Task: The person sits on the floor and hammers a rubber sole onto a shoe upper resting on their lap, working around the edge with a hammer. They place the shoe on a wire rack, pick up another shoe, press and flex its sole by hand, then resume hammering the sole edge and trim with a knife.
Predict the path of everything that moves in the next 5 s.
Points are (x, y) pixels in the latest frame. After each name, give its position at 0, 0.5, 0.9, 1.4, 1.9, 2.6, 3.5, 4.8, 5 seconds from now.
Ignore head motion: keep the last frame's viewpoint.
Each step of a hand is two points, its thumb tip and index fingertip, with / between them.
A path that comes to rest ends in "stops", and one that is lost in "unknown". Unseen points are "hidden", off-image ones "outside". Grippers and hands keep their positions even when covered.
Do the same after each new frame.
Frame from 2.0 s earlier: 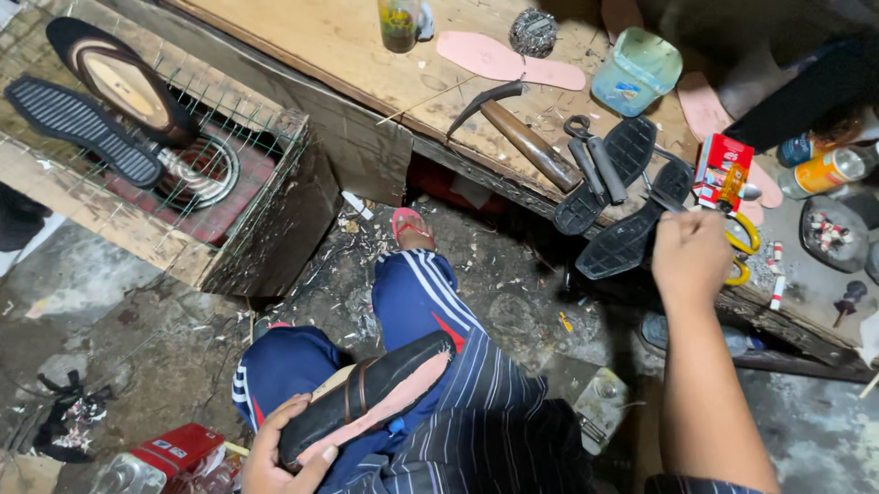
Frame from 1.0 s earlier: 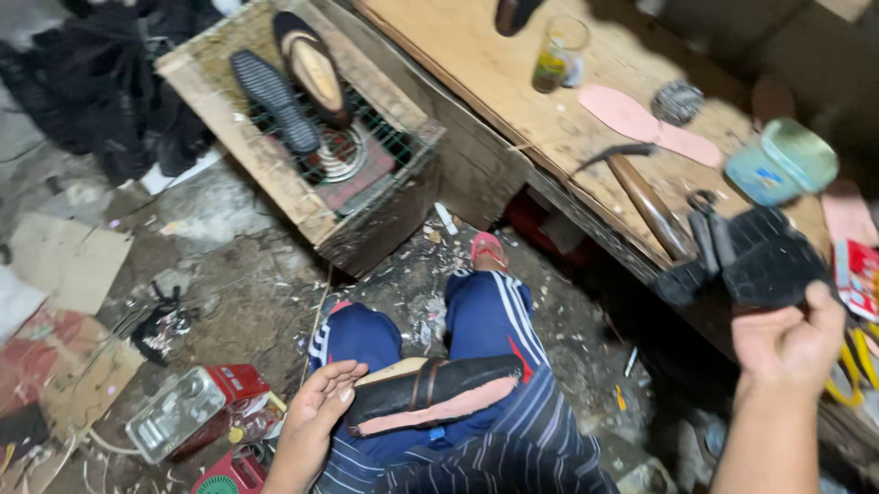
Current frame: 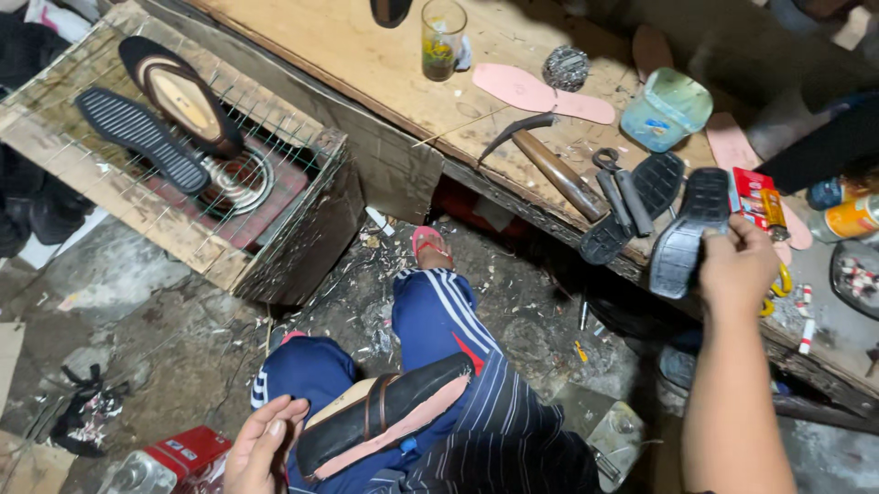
black rubber sole: (635, 206) (638, 205) (724, 203) (757, 171) (421, 337) (459, 273) (415, 299) (429, 296) (439, 290)
black rubber sole: (141, 139) (141, 139) (141, 139) (141, 139) (141, 139) (141, 139) (141, 139) (142, 132) (107, 124)
left hand: (284, 398)/(295, 370) (282, 398)/(293, 371) (285, 393)/(297, 370) (300, 379)/(306, 362) (398, 341)/(373, 287) (238, 147)/(176, 88) (205, 54)/(110, 9) (200, 146)/(129, 121) (91, 117)/(51, 114)
right hand: (713, 214)/(728, 202) (611, 232)/(617, 243) (745, 213)/(755, 215) (769, 238)/(765, 235) (484, 314)/(456, 304) (454, 269)/(450, 249) (408, 300)/(406, 283) (432, 292)/(422, 275) (440, 285)/(429, 270)

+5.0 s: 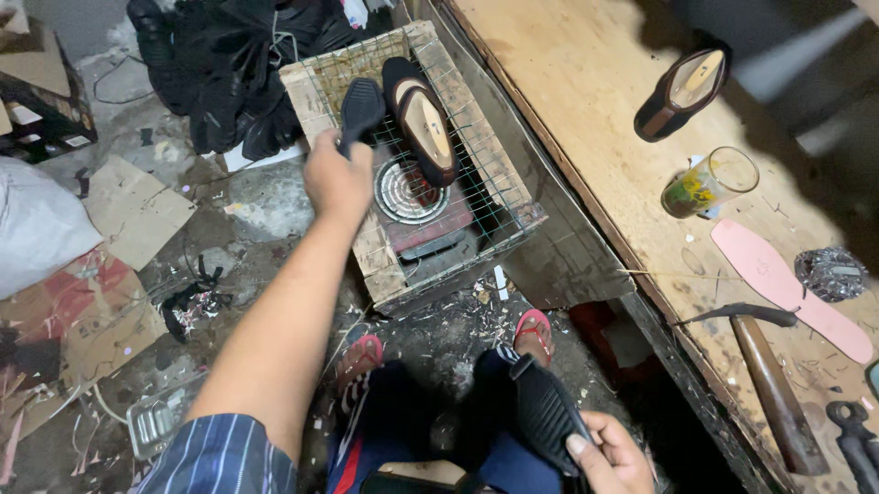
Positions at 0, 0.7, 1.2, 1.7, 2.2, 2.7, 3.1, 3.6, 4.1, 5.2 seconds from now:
black shoe upper on a last with pink underside: (423, 479) (423, 479) (423, 479) outside (499, 491) (355, 434) (337, 487) (381, 472) (355, 489) (367, 471)
black rubber sole: (549, 419) (357, 133) (363, 141) (374, 177) stops
black rubber sole: (358, 117) (264, 382) (295, 390) (505, 412) outside outside outside outside outside outside
left hand: (367, 125)/(340, 107) (230, 415)/(244, 374) (264, 436)/(279, 389) outside/(410, 479) outside outside/(315, 460) outside outside outside outside
right hand: (564, 428)/(558, 401) (360, 152)/(359, 146) (365, 188)/(374, 177) (534, 474)/(544, 454) outside outside outside outside outside outside

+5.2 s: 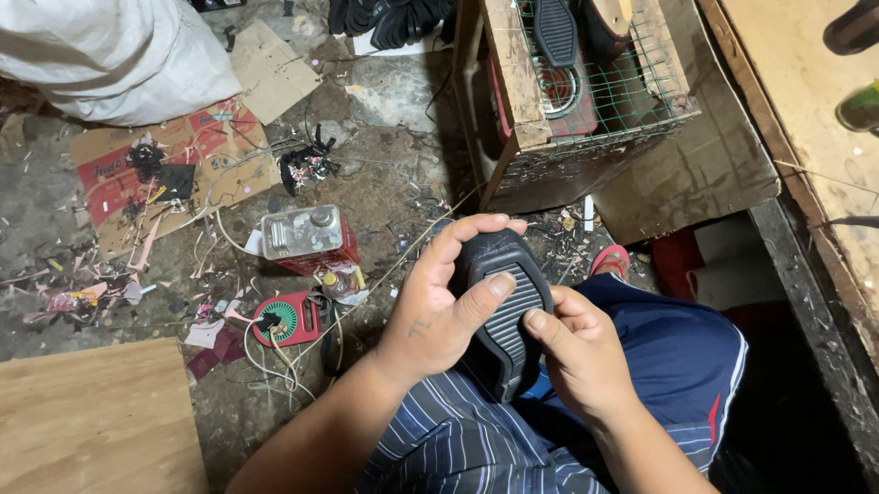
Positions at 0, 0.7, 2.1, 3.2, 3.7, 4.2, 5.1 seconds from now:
black shoe upper on a last with pink underside: (483, 281) (464, 268) (550, 324) (556, 337) (576, 337) (549, 305) (554, 311)
black rubber sole: (505, 316) (494, 249) (548, 351) (528, 355) (588, 382) (549, 379) (551, 380)
left hand: (506, 281)/(501, 227) (466, 179)/(449, 153) (494, 336)/(503, 290) (549, 314)/(535, 293) (636, 289)/(653, 341) (568, 262)/(598, 263) (579, 333)/(599, 287)
right hand: (532, 316)/(521, 297) (517, 347)/(526, 280) (613, 413)/(625, 377) (598, 409)/(612, 377) (663, 393)/(689, 349) (594, 378)/(607, 348) (589, 370)/(604, 346)

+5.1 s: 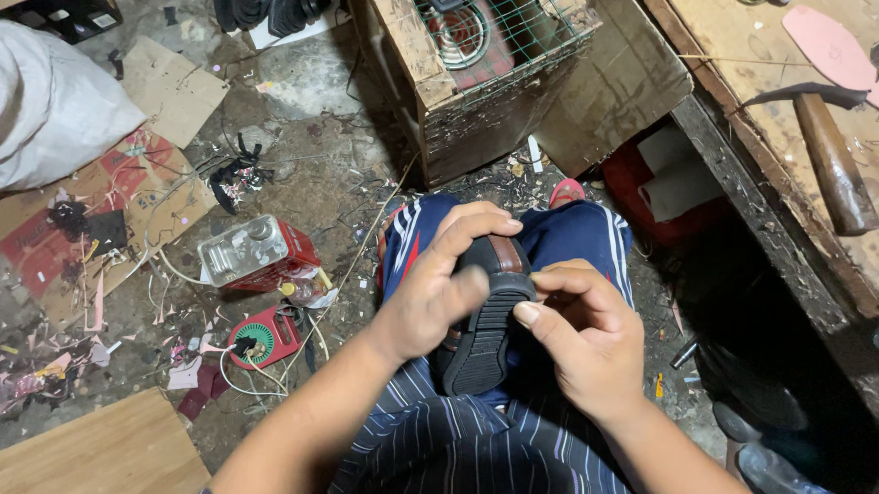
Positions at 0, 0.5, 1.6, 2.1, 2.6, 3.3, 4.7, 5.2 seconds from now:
black shoe upper on a last with pink underside: (492, 263) (475, 273) (469, 290) (466, 284) (479, 279) stops
black rubber sole: (483, 336) (488, 323) (447, 309) (447, 300) (472, 308) (470, 313) (459, 316) (453, 303)
left hand: (490, 285)/(507, 232) (500, 313)/(477, 242) (441, 304)/(437, 267) (433, 301)/(427, 267) (434, 298)/(431, 264) (440, 304)/(434, 266) (448, 311)/(441, 276) (457, 302)/(444, 268)
right hand: (525, 315)/(533, 287) (512, 316)/(520, 276) (454, 310)/(460, 285) (450, 310)/(458, 263) (510, 324)/(519, 280) (506, 317)/(519, 301) (481, 318)/(488, 299) (481, 318)/(490, 291)

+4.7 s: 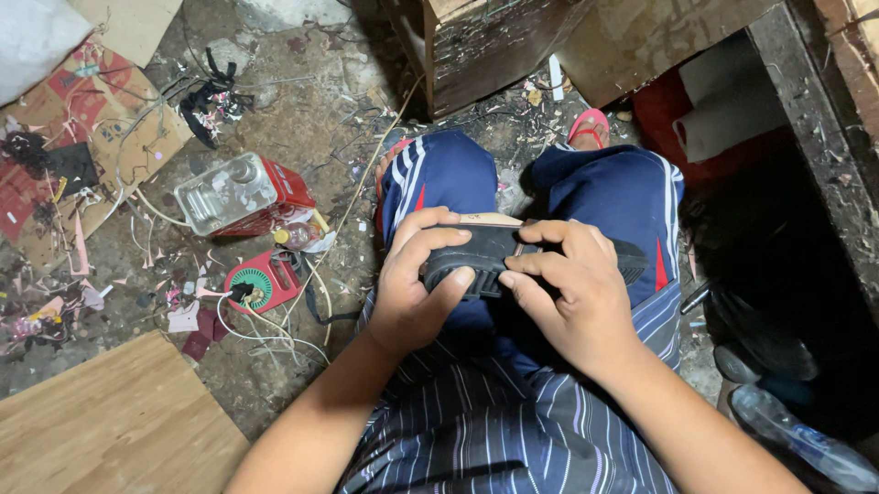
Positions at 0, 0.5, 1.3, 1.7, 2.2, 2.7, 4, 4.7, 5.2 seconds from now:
black shoe upper on a last with pink underside: (505, 247) (506, 240) (548, 256) (546, 223) (542, 225) (527, 216) (552, 226) (554, 231) (560, 231)
black rubber sole: (481, 281) (474, 267) (551, 295) (533, 251) (534, 258) (518, 243) (552, 255) (540, 263) (548, 261)
left hand: (467, 275)/(461, 235) (477, 263)/(462, 224) (547, 344)/(544, 303) (545, 272)/(547, 224) (513, 266)/(507, 232) (512, 261)/(512, 210) (541, 280)/(545, 226) (558, 263)/(543, 232) (560, 263)/(543, 237)
right hand: (506, 284)/(516, 264) (507, 285)/(520, 257) (605, 322)/(585, 242) (585, 281)/(616, 228) (577, 272)/(611, 243) (537, 253)/(554, 214) (560, 272)/(589, 226) (572, 267)/(602, 248) (586, 271)/(612, 248)

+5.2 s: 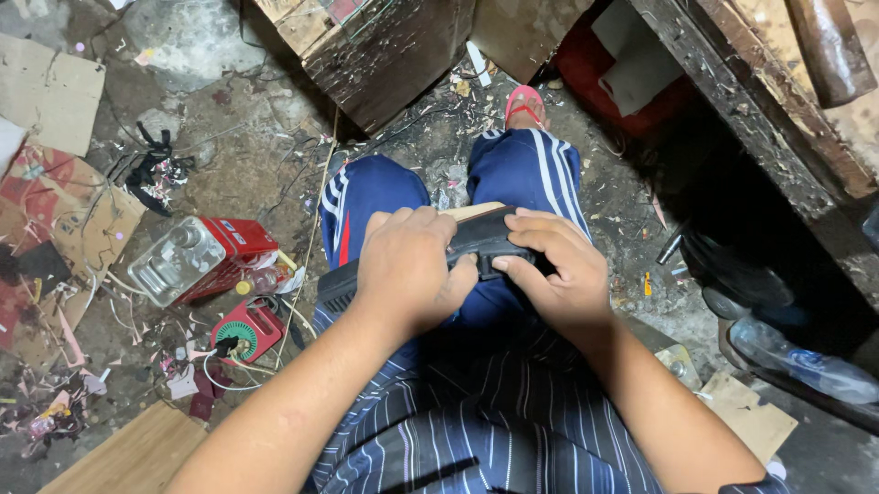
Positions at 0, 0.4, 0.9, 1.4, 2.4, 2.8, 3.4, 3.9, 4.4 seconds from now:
black shoe upper on a last with pink underside: (464, 233) (460, 239) (496, 252) (492, 292) (486, 215) (423, 301) (488, 291) (485, 294) (445, 291)
black rubber sole: (460, 265) (454, 271) (442, 319) (483, 364) (463, 257) (443, 299) (498, 328) (489, 331) (448, 320)
left hand: (470, 264)/(450, 242) (471, 277)/(450, 246) (490, 305)/(504, 232) (499, 371)/(509, 241) (341, 295)/(368, 181) (419, 308)/(397, 222) (512, 346)/(514, 247) (498, 352)/(505, 259) (431, 345)/(437, 266)
right hand: (501, 265)/(517, 238) (502, 263)/(531, 196) (520, 281)/(563, 228) (519, 347)/(564, 299) (609, 242)/(590, 214) (516, 367)/(506, 284) (520, 329)/(544, 296) (514, 321)/(534, 301) (469, 341)/(495, 290)

